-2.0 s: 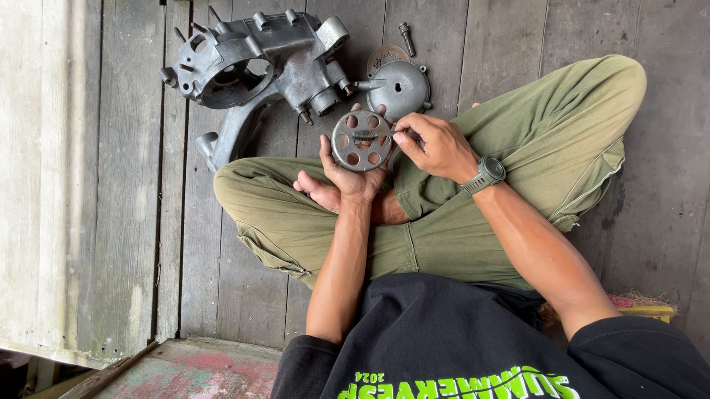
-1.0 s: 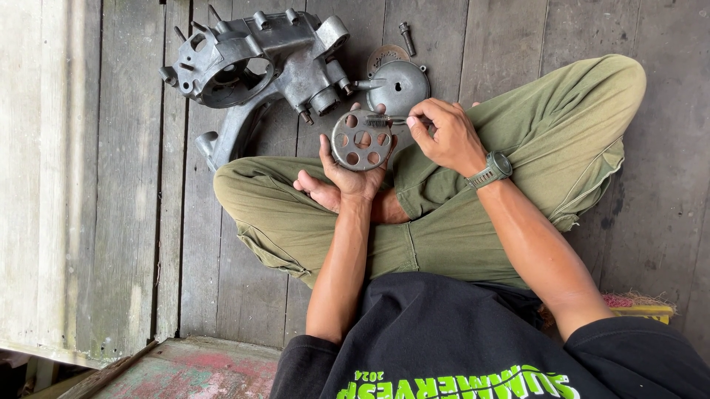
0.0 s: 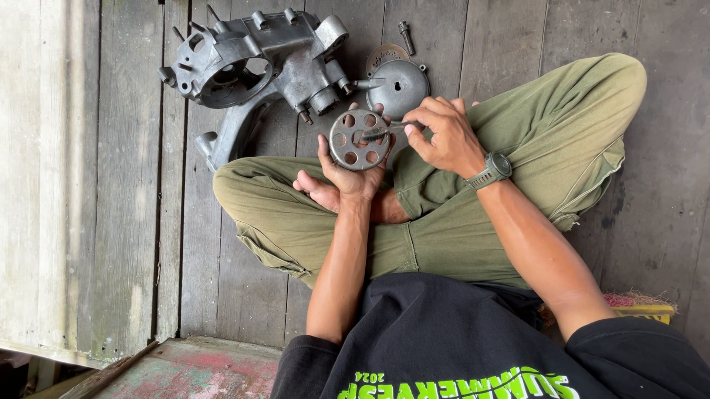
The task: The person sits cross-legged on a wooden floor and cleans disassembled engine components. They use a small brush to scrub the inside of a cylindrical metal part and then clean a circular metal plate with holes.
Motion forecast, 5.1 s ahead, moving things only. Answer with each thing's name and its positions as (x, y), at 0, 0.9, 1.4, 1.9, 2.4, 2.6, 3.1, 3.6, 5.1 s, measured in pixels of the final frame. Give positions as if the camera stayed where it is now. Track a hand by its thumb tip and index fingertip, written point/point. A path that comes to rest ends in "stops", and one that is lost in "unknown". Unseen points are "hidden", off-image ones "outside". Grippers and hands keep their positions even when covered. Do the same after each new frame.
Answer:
small wire brush: (389, 130) (393, 123) (396, 116) (393, 122) (392, 125) (394, 121) (395, 119) (397, 117) (390, 122)
right hand: (409, 131)/(406, 125) (410, 119)/(404, 114) (413, 116)/(405, 110) (411, 119)/(403, 113) (407, 122)/(398, 118) (411, 118)/(404, 112) (412, 116)/(405, 111) (414, 115)/(406, 109) (408, 121)/(398, 116)

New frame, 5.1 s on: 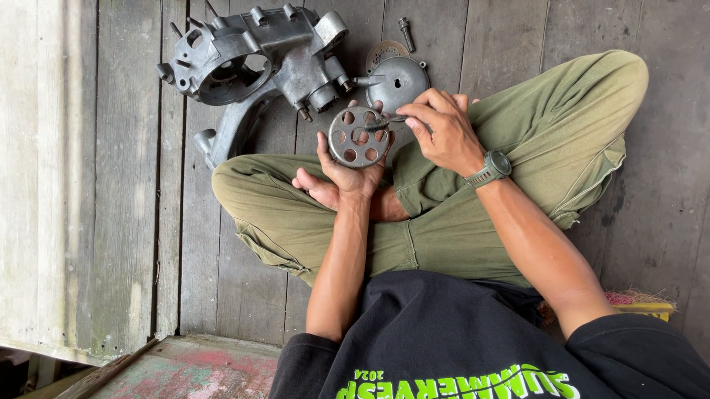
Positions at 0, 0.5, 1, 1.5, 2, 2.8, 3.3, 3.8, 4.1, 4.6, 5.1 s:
small wire brush: (390, 120) (387, 125) (387, 125) (389, 124) (390, 123) (388, 130) (388, 130) (388, 131) (386, 137) stops
right hand: (409, 119)/(399, 114) (405, 123)/(397, 118) (405, 124)/(396, 119) (408, 121)/(397, 115) (409, 120)/(398, 116) (405, 126)/(397, 121) (406, 125)/(398, 122) (405, 126)/(397, 123) (401, 131)/(390, 128) (397, 133)/(389, 131) (396, 135)/(387, 132)

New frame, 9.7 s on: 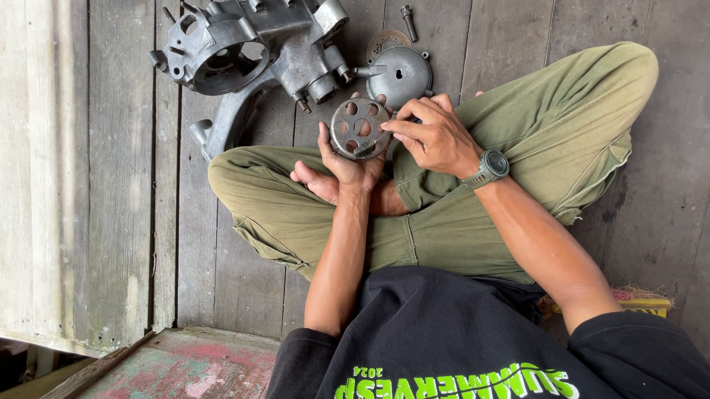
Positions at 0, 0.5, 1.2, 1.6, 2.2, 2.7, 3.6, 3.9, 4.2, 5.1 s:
right hand: (395, 131)/(383, 129) (394, 132)/(384, 130) (397, 128)/(387, 125) (398, 128)/(387, 125) (399, 127)/(388, 123) (401, 125)/(391, 122) (403, 122)/(396, 118) (404, 122)/(396, 119) (401, 127)/(392, 125) (402, 129)/(393, 128)

